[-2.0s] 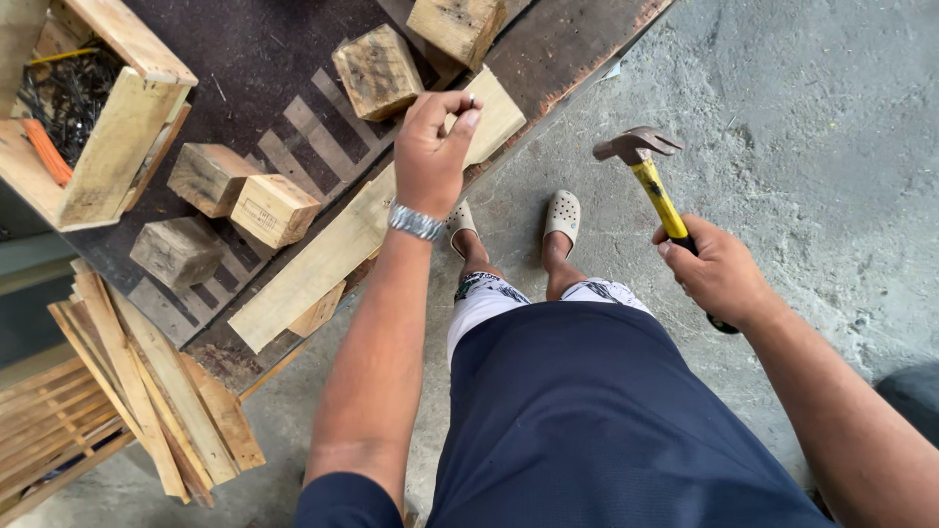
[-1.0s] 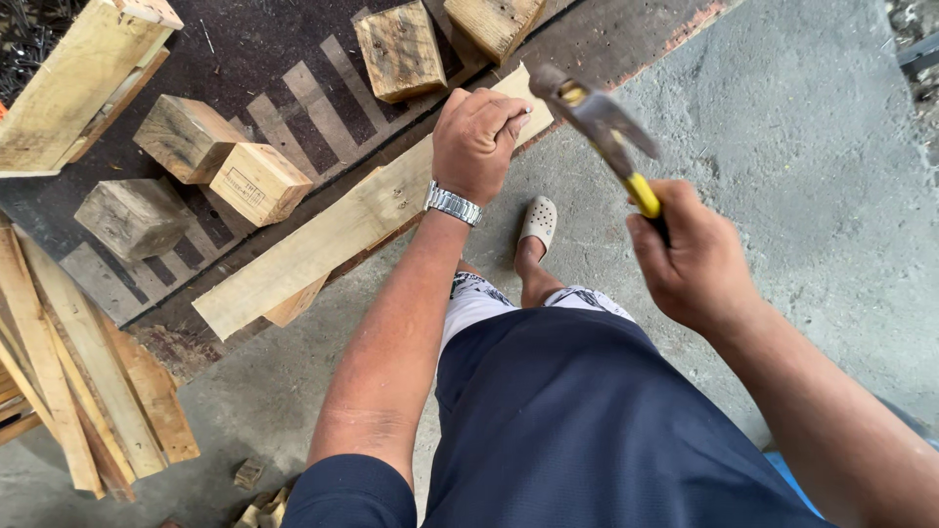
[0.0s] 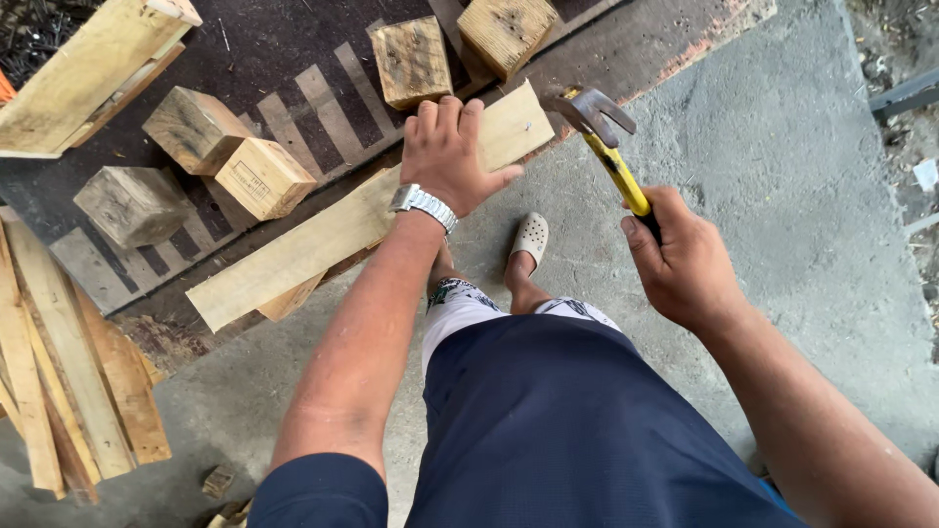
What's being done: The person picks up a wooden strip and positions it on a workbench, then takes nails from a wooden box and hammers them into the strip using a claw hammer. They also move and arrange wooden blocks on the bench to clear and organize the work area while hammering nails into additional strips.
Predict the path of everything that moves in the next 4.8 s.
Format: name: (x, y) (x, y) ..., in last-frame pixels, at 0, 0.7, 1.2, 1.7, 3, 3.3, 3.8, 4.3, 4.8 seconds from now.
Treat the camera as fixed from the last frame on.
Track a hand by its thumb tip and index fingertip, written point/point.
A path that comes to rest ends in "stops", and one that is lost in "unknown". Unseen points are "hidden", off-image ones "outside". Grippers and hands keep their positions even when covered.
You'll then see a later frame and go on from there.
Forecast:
yellow-handled claw hammer: (616, 164) (715, 202) (607, 162) (579, 149) (740, 220) (689, 190) (586, 151) (567, 168) (557, 171)
long pale wooden strip: (367, 213) (360, 215) (359, 214) (356, 213) (361, 206) (360, 206) (356, 207) (387, 202) (387, 202)
left hand: (516, 174)/(475, 99) (516, 169)/(476, 102) (515, 168)/(474, 101) (513, 168)/(473, 100) (515, 165)/(477, 103) (510, 164)/(472, 99) (517, 160)/(474, 94) (402, 131)/(411, 115) (457, 161)/(481, 131)
right hand: (634, 225)/(639, 209) (649, 222)/(656, 194) (633, 205)/(645, 196) (617, 210)/(630, 209) (633, 202)/(637, 199) (625, 191)/(633, 187) (605, 207)/(626, 208) (573, 222)/(592, 229) (550, 226)/(566, 236)

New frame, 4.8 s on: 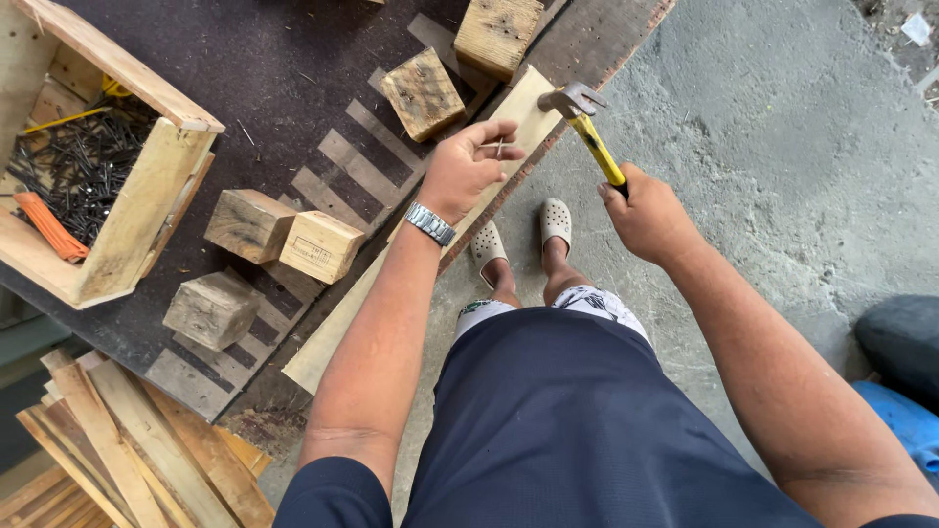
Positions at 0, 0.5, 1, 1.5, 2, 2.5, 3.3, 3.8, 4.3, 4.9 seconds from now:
yellow-handled claw hammer: (591, 138) (593, 141) (588, 141) (573, 147) (572, 153) (591, 150) (568, 143) (606, 111) (800, 119) (570, 147)
long pale wooden strip: (448, 227) (448, 227) (411, 239) (408, 238) (408, 242) (416, 245) stops
steel nail: (499, 148) (509, 120) (507, 119) (511, 118) (510, 121) (509, 117) (509, 117) (509, 117) (509, 117) hidden
left hand: (497, 162)/(510, 128) (510, 121)/(513, 114) (507, 121)/(513, 114) (510, 122)/(513, 116) (507, 123)/(509, 111) (530, 165)/(476, 142) (530, 161)/(477, 139) (532, 161)/(479, 138) (529, 161)/(476, 137) (529, 156)/(475, 129)
right hand: (603, 189)/(619, 195) (596, 191)/(610, 197) (602, 197)/(609, 190) (592, 204)/(601, 186) (594, 212)/(605, 203) (606, 213)/(615, 208) (607, 199)/(627, 197) (630, 190)/(645, 191) (658, 179)/(662, 173) (604, 200)/(625, 197)

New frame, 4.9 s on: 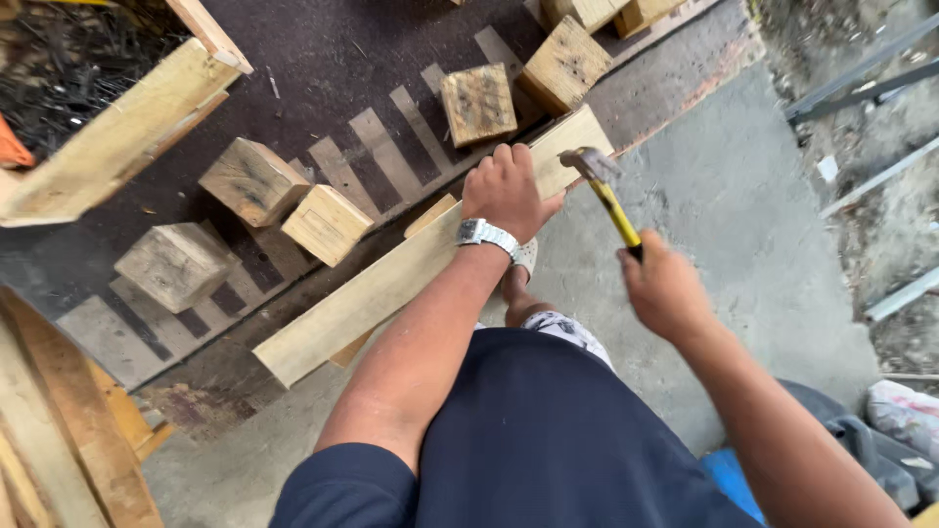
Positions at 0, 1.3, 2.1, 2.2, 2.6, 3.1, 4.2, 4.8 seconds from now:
yellow-handled claw hammer: (609, 199) (648, 164) (611, 189) (618, 198) (634, 233) (477, 247) (437, 223) (430, 230)
long pale wooden strip: (431, 249) (433, 248) (435, 241) (442, 243) (459, 224) (458, 217) (443, 237) (445, 236)
smooth pinkish wooden block: (349, 352) (349, 352) (349, 352) (349, 352) (349, 352) (350, 336) (265, 342) (272, 335)
left hand: (564, 196)/(522, 156) (562, 193)/(522, 151) (559, 196)/(523, 130) (562, 201)/(530, 123) (435, 313)/(387, 283) (339, 350)/(298, 306) (307, 377)/(253, 336) (309, 378)/(253, 335)
right hand: (628, 256)/(646, 257) (643, 226)/(659, 226) (628, 243)/(639, 242) (636, 252)/(644, 252) (650, 279)/(658, 278) (531, 268)/(534, 243) (476, 250)/(485, 230) (474, 251)/(484, 234)

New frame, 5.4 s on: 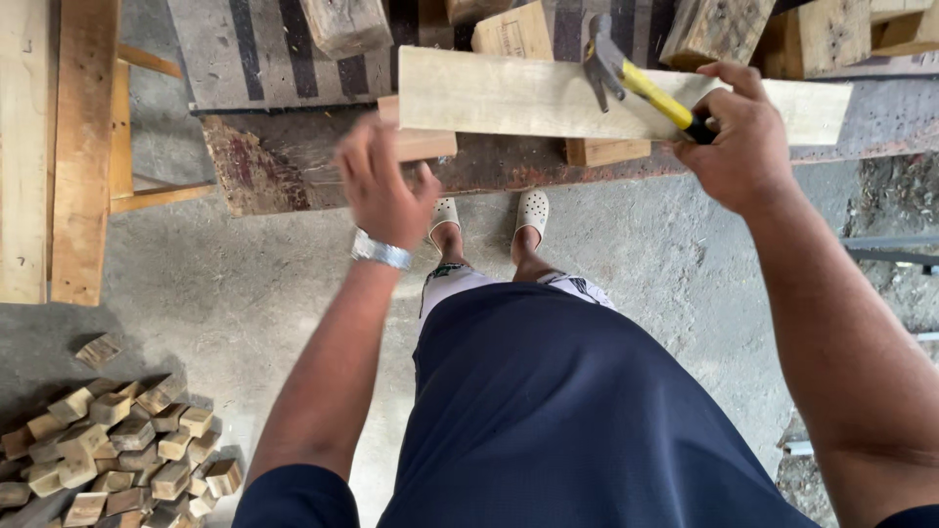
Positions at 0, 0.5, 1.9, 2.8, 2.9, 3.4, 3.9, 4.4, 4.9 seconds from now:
yellow-handled claw hammer: (646, 91) (642, 102) (638, 117) (628, 132) (624, 132) (470, 162) (477, 156) (467, 163) (447, 165)
long pale wooden strip: (634, 103) (630, 107) (657, 127) (633, 140) (632, 141) (623, 142) (623, 145) (618, 144) (609, 145)
smooth pinkish wooden block: (418, 139) (259, 84) stops
orange-brown wooden block: (606, 150) (576, 163) (502, 182) (408, 158) (408, 160) (404, 161) (407, 169) (402, 170) (424, 133)
left hand: (432, 172)/(410, 127) (567, 186)/(545, 153) (447, 210)/(412, 143) (439, 202)/(412, 119) (439, 203)/(415, 120) (432, 207)/(405, 122) (434, 205)/(414, 126) (432, 204)/(407, 119) (415, 198)/(404, 123)
right hand: (672, 146)/(696, 130) (675, 157)/(695, 135) (669, 164)/(688, 146) (656, 176)/(682, 160) (645, 175)/(674, 160) (520, 189)/(534, 169) (519, 190)/(531, 165) (507, 199)/(528, 173) (482, 192)/(502, 170)

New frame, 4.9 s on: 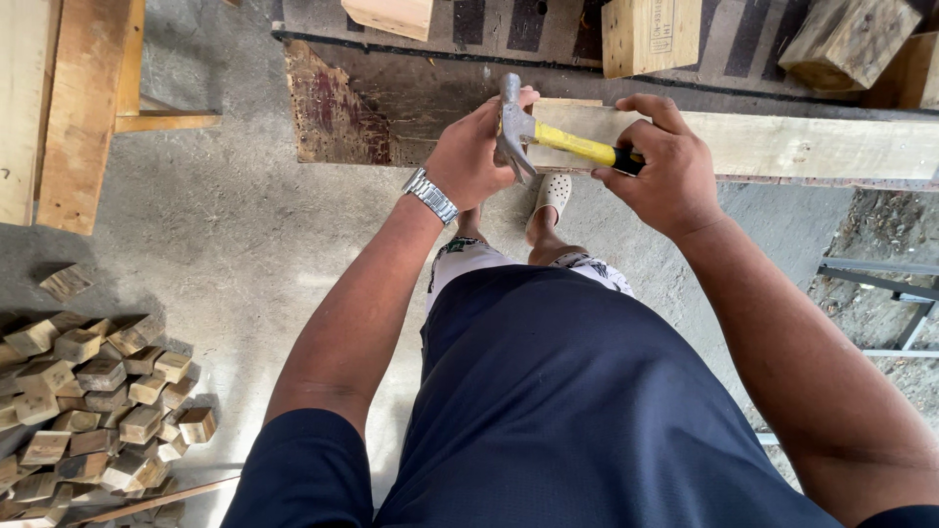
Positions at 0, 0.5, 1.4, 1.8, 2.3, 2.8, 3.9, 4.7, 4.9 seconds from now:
orange-brown wooden block: (558, 103) (560, 103) (537, 109) stops
left hand: (518, 171)/(535, 88) (518, 173)/(534, 90) (525, 166)/(532, 85) (529, 169)/(532, 87) (528, 171)/(531, 90) (523, 172)/(531, 87) (537, 182)/(537, 87) (531, 181)/(541, 92) (529, 182)/(541, 92)

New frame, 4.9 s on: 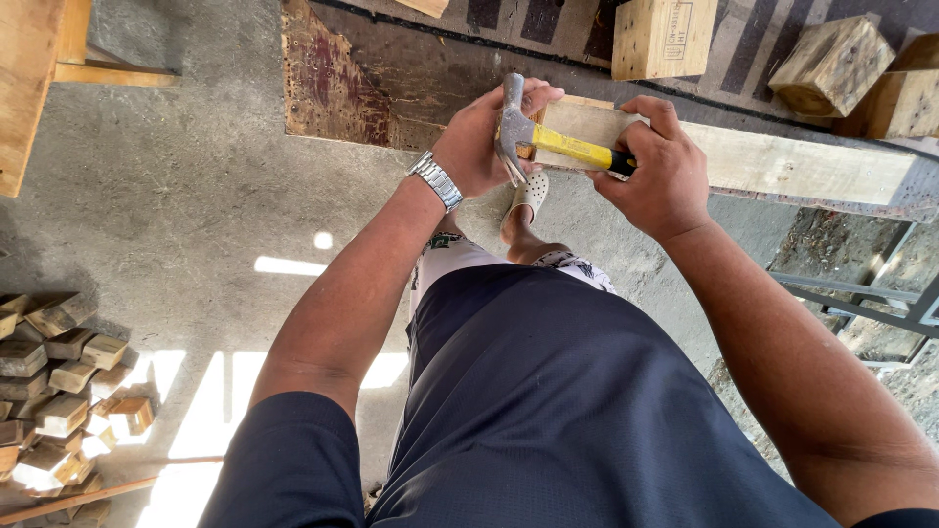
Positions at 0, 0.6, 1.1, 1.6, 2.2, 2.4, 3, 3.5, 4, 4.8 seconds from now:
yellow-handled claw hammer: (559, 144) (559, 149) (558, 151) (557, 144) (597, 127) (702, 144) (596, 302) (572, 316) (538, 345) hidden
long pale wooden strip: (741, 160) (734, 162) (733, 156) (745, 159) (793, 158) (796, 143) stops
left hand: (534, 178)/(559, 86) (551, 181)/(542, 75) (549, 168)/(520, 151) (537, 163)/(523, 157) (535, 137)/(525, 128) outside outside outside outside outside
right hand: (596, 174)/(626, 158) (596, 176)/(626, 161) (596, 176)/(625, 159) (598, 179)/(626, 161) (638, 168)/(667, 158) (704, 178)/(720, 178) (576, 327)/(582, 331) (547, 342)/(554, 349) (512, 361)/(520, 371) unknown

